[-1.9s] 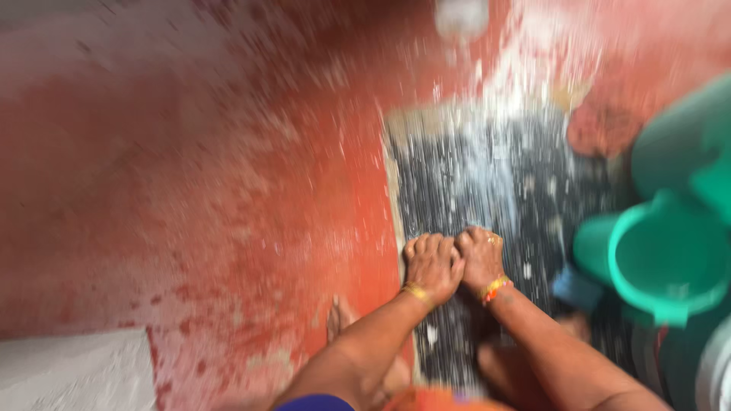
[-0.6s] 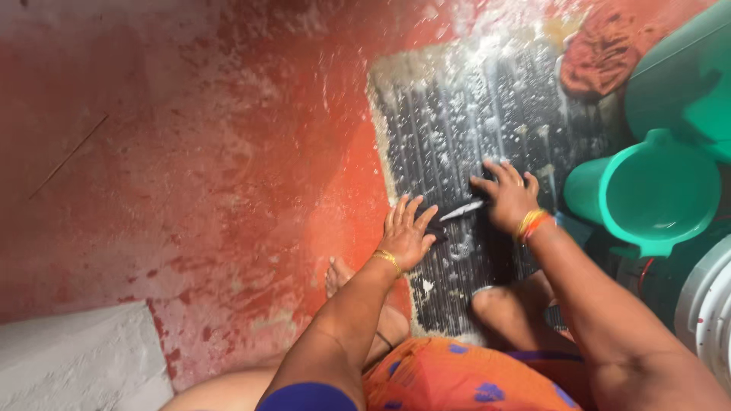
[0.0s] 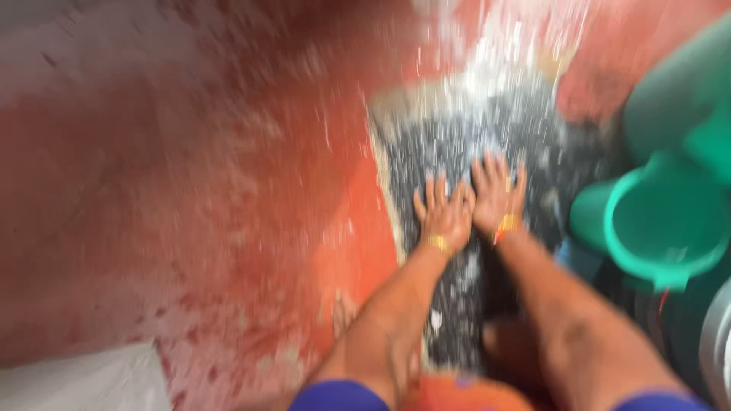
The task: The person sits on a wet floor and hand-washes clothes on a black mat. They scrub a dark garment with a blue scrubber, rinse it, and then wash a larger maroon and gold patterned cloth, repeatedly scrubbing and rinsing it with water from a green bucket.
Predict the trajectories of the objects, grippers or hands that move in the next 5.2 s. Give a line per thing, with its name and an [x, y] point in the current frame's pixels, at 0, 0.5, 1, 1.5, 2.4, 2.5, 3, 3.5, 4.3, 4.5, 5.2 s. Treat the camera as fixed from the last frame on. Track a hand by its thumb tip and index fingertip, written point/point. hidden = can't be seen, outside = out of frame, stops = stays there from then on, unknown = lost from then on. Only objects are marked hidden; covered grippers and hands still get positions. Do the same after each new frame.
small dark navy garment with white trim: [459, 186] [442, 192] [448, 189] [441, 177] [432, 167] [435, 200] [448, 234] [466, 215] [440, 207] hidden hidden
left hand: [467, 204]/[462, 181] [460, 208]/[447, 197] [459, 213]/[446, 205] [451, 207]/[442, 194] [449, 193]/[439, 174] [448, 228]/[439, 210] [459, 252]/[448, 225] [455, 245]/[447, 213] [440, 219]/[433, 188] [448, 248]/[436, 217] [455, 215]/[448, 198]
right hand: [470, 187]/[483, 158] [456, 204]/[460, 175] [456, 209]/[462, 177] [449, 206]/[447, 180] [448, 188]/[444, 156] [444, 230]/[439, 200] [450, 248]/[452, 220] [444, 244]/[447, 225] [434, 221]/[436, 203] [436, 233]/[436, 215] [449, 216]/[451, 207]

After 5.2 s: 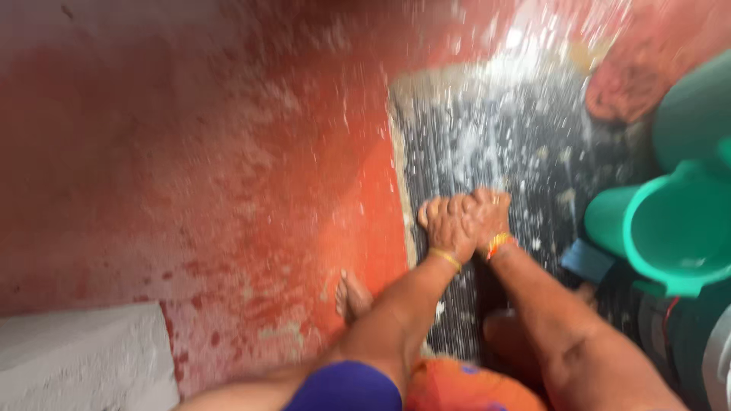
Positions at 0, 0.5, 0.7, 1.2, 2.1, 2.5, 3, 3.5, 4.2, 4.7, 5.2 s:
left hand: [470, 213]/[464, 196] [470, 212]/[462, 184] [471, 236]/[467, 217] [468, 237]/[467, 219] [465, 235]/[457, 207] [471, 222]/[460, 193] [471, 239]/[458, 207] [465, 237]/[458, 217] [471, 261]/[471, 227] [472, 244]/[468, 215] [476, 234]/[474, 209]
right hand: [463, 214]/[465, 205] [464, 211]/[467, 187] [463, 237]/[470, 222] [450, 239]/[449, 220] [456, 240]/[457, 217] [461, 221]/[460, 195] [457, 237]/[460, 211] [455, 242]/[456, 224] [467, 252]/[465, 228] [459, 241]/[461, 219] [468, 230]/[470, 211]

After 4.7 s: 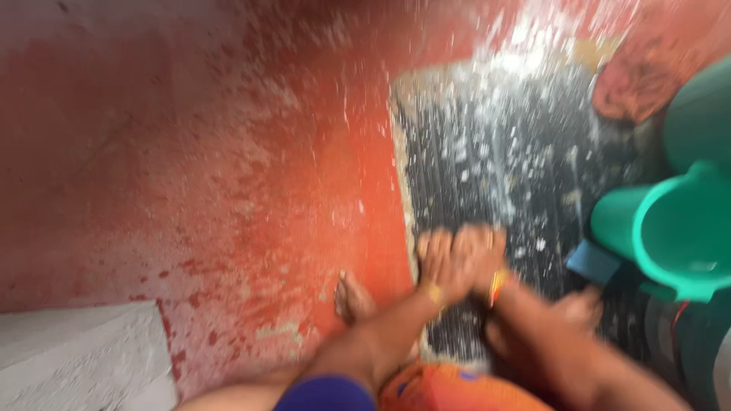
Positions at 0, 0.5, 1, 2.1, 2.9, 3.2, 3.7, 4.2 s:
left hand: [468, 259]/[464, 229] [471, 248]/[470, 223] [474, 248]/[475, 223] [466, 224]/[459, 220] [465, 261]/[460, 245] [467, 266]/[457, 257] [465, 256]/[455, 248] [461, 242]/[449, 222]
right hand: [456, 255]/[457, 235] [464, 245]/[466, 227] [466, 251]/[462, 234] [465, 223]/[476, 223] [460, 257]/[466, 238] [466, 263]/[469, 249] [462, 252]/[464, 239] [462, 241]/[465, 217]

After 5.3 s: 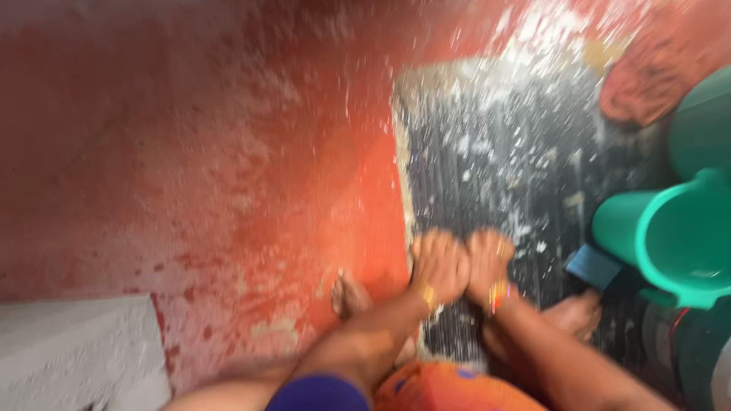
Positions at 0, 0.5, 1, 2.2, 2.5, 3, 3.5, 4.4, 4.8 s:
small dark navy garment with white trim: hidden hidden hidden hidden [464, 195] [483, 232] [545, 270] [559, 323] [527, 302]
left hand: [465, 251]/[459, 238] [470, 252]/[463, 240] [469, 242]/[462, 233] [470, 243]/[459, 232] [472, 238]/[462, 228] [476, 256]/[467, 239] [524, 290]/[510, 277] [535, 342]/[515, 302] [476, 287]/[473, 285]
right hand: [465, 240]/[471, 225] [469, 239]/[477, 229] [466, 239]/[471, 230] [464, 241]/[469, 226] [467, 227]/[470, 194] [493, 241]/[487, 262] [537, 283]/[540, 274] [596, 336]/[583, 316] [608, 304]/[612, 293]

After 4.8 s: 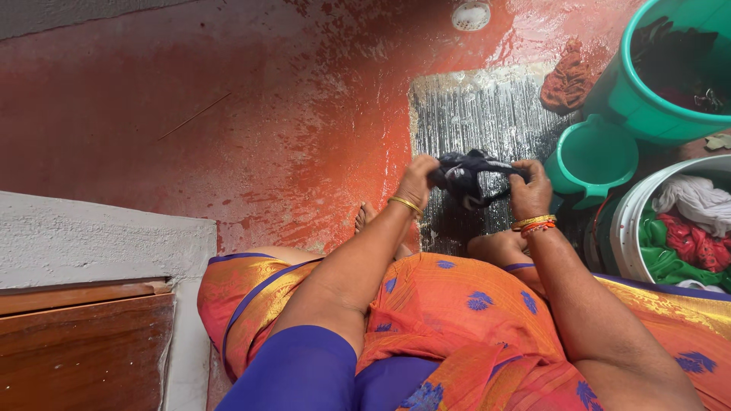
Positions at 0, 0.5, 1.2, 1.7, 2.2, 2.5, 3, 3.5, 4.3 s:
small dark navy garment with white trim: [466, 176] [461, 180] [491, 181] [469, 181] [469, 173] [459, 180] hidden hidden hidden
left hand: [435, 163]/[434, 165] [443, 153]/[444, 156] [459, 171]/[461, 170] [454, 151]/[460, 148] [449, 170]/[456, 164] [451, 172]/[458, 166] [428, 151]/[448, 160] [427, 150]/[440, 165] [433, 152]/[444, 164]
right hand: [512, 176]/[513, 167] [500, 182]/[503, 199] [522, 164]/[542, 147] [568, 140]/[562, 140] [551, 134]/[535, 136] [471, 171]/[456, 148] [449, 156]/[448, 152] [443, 148]/[443, 158] [443, 142]/[443, 157]

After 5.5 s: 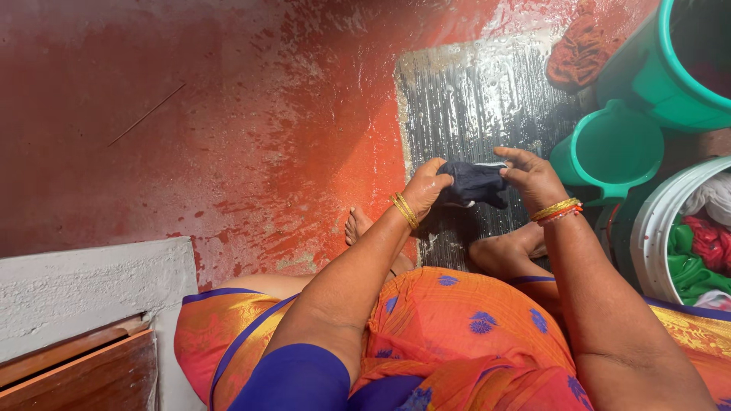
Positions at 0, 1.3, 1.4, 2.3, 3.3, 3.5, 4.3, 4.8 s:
small dark navy garment with white trim: [473, 183] [466, 193] [462, 196] [439, 176] [455, 202] [472, 174] [446, 172] [464, 188]
left hand: [453, 180]/[455, 171] [457, 170]/[461, 174] [457, 170]/[461, 175] [428, 158]/[456, 172] [442, 157]/[457, 175] [434, 149]/[447, 169] [438, 154]/[450, 151] [442, 156]/[452, 156]
right hand: [502, 171]/[496, 153] [478, 194]/[471, 166] [474, 191]/[466, 178] [433, 175]/[441, 180] [453, 155]/[455, 164] [500, 138]/[492, 150] [483, 214]/[459, 197] [499, 178]/[498, 172]

